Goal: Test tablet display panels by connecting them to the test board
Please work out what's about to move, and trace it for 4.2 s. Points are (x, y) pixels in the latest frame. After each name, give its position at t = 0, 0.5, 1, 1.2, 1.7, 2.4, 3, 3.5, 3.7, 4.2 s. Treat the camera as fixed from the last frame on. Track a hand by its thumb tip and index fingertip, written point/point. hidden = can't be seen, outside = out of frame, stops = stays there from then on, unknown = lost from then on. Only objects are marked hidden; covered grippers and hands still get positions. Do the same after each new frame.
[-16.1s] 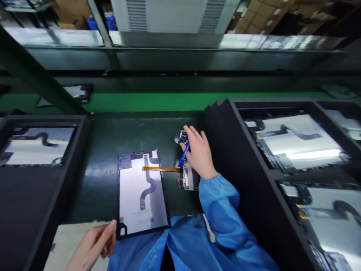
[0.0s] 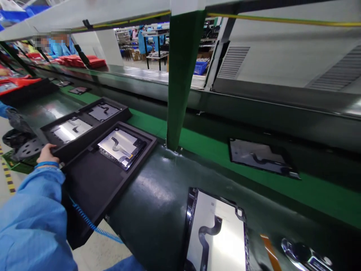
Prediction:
tablet display panel: (217, 237) (217, 237) (217, 237) (217, 246) (231, 252) (231, 252) (231, 252) (231, 252) (231, 252) (209, 241)
orange flex cable: (271, 252) (261, 263) outside outside outside outside hidden hidden hidden outside

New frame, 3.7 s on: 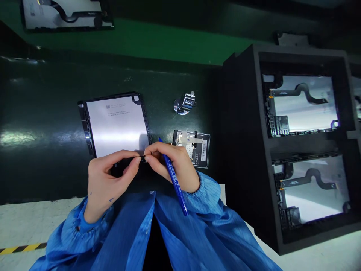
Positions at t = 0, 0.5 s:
tablet display panel: (116, 132) (121, 140)
left hand: (139, 157)/(142, 158) (91, 161)/(87, 160)

